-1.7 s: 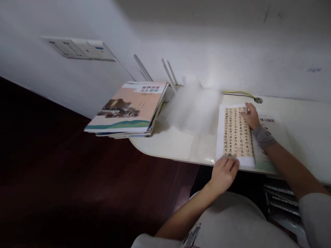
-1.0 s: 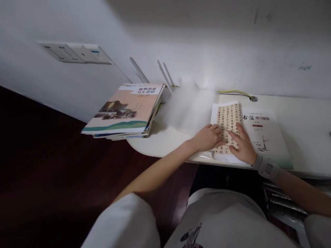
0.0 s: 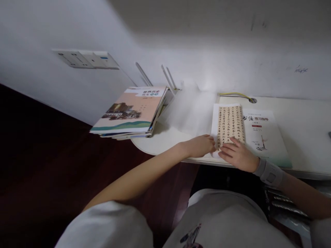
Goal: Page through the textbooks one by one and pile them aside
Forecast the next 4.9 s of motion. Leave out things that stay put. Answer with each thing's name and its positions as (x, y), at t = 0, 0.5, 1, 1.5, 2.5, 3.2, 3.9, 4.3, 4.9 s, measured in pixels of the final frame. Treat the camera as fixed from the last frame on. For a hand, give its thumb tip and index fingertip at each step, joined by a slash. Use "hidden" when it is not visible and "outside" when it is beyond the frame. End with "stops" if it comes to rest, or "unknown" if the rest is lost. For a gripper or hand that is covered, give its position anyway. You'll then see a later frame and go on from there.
white and green calligraphy textbook: (246, 135) (246, 136) (245, 136) (245, 135) (241, 135) (241, 135) (239, 135) stops
left hand: (208, 150)/(210, 156) (209, 151)/(210, 158) (210, 149)/(210, 156) (212, 154)/(209, 158) (227, 156)/(230, 146) (232, 159)/(235, 150) (227, 159)/(230, 150) (227, 156)/(230, 147) (224, 157)/(227, 148)
right hand: (225, 158)/(219, 157) (219, 155)/(216, 152) (218, 156)/(210, 152) (216, 164)/(208, 158) (231, 121)/(233, 109) (228, 124)/(230, 113) (225, 128)/(226, 114) (228, 113)/(230, 109) (224, 118)/(228, 111)

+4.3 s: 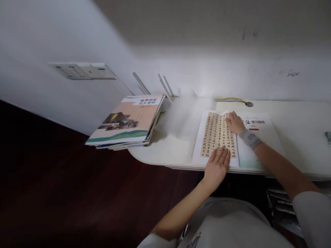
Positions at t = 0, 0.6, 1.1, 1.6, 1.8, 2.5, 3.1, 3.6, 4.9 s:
white and green calligraphy textbook: (238, 140) (237, 140) (235, 140) (255, 138) (267, 135) (261, 139) (252, 151) (250, 151) (246, 147)
left hand: (226, 161)/(230, 152) (223, 162)/(227, 153) (190, 143)/(184, 136) (246, 136)/(246, 125) (251, 126)/(244, 118) (244, 123)/(239, 118) (225, 125)/(219, 130) (223, 119)/(223, 120) (239, 142)/(236, 131)
right hand: (226, 118)/(228, 113) (222, 123)/(226, 116) (225, 156)/(227, 137) (244, 162)/(249, 146) (267, 160)/(267, 153) (286, 155)/(292, 143) (270, 132)/(277, 126) (278, 127)/(274, 127) (258, 140)/(257, 131)

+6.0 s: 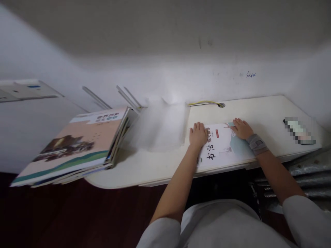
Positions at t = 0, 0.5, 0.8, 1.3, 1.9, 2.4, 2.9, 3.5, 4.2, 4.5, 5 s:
white and green calligraphy textbook: (223, 145) (223, 145) (221, 143) (224, 141) (226, 143) (225, 144) (248, 116) (255, 106) stops
left hand: (207, 129)/(203, 124) (196, 126)/(197, 127) (200, 124)/(196, 118) (198, 121)/(194, 126) (199, 126)/(197, 125) (201, 127)/(203, 128) (232, 128)/(230, 120) (241, 121)/(240, 116) (181, 133)/(178, 135) (176, 133)/(176, 135) (188, 124)/(188, 125)
right hand: (232, 127)/(233, 121) (229, 126)/(225, 121) (220, 125)/(218, 120) (235, 119)/(236, 122) (241, 119)/(244, 120) (239, 163)/(233, 153) (259, 130)/(254, 124) (265, 118)/(261, 113) (229, 137)/(224, 133) (225, 138)/(222, 133) (218, 136)/(217, 127)

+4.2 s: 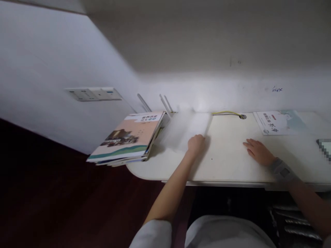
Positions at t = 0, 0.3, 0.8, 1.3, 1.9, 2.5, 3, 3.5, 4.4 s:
pink history textbook: (129, 136) (129, 136) (129, 136) (129, 136) (129, 136) (131, 134) (168, 121) (203, 108) (207, 144)
translucent plastic book cover: (187, 130) (186, 131) (192, 129) (244, 128) (238, 149) (230, 148) (233, 151) stops
left hand: (203, 139)/(200, 140) (199, 138)/(199, 140) (211, 131)/(211, 132) (208, 126)/(206, 120) (190, 150)/(190, 145) (157, 134)/(147, 130) unknown
right hand: (249, 149)/(244, 144) (245, 149)/(242, 143) (238, 146)/(238, 137) (285, 130)/(287, 118) (260, 146)/(258, 139) (254, 153)/(252, 144) (252, 158)/(249, 148) (247, 164)/(245, 153) (247, 164)/(246, 153)

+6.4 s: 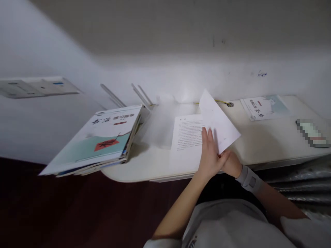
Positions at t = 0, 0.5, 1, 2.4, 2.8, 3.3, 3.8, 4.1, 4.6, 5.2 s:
pink history textbook: (202, 138) (205, 134) (205, 135) (209, 140) (208, 140) (208, 141) (210, 138) stops
left hand: (225, 150)/(208, 130) (230, 153)/(237, 146) (229, 154)/(236, 148) (244, 142)/(243, 139) (238, 124)/(236, 118) (240, 124)/(238, 118) (236, 142)/(231, 131) (231, 160)/(230, 138) (226, 164)/(232, 151) (222, 158)/(230, 148)
right hand: (214, 157)/(212, 156) (242, 148)/(246, 137) (249, 144)/(246, 137) (247, 145)/(243, 140) (247, 145)/(243, 139) (246, 146)/(243, 141) (244, 146)/(240, 141) (252, 140)/(253, 134) stops

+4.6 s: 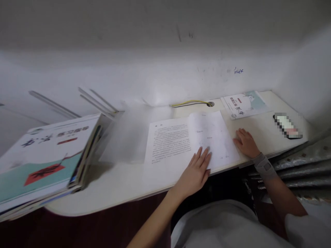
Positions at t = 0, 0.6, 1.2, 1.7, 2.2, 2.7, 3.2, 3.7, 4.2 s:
left hand: (209, 171)/(214, 156) (205, 165)/(212, 153) (210, 163)/(217, 154) (211, 164)/(219, 152) (213, 164)/(220, 154) (202, 111)/(203, 111) (202, 111)/(199, 113) (205, 112)/(201, 114) (206, 115)/(205, 116)

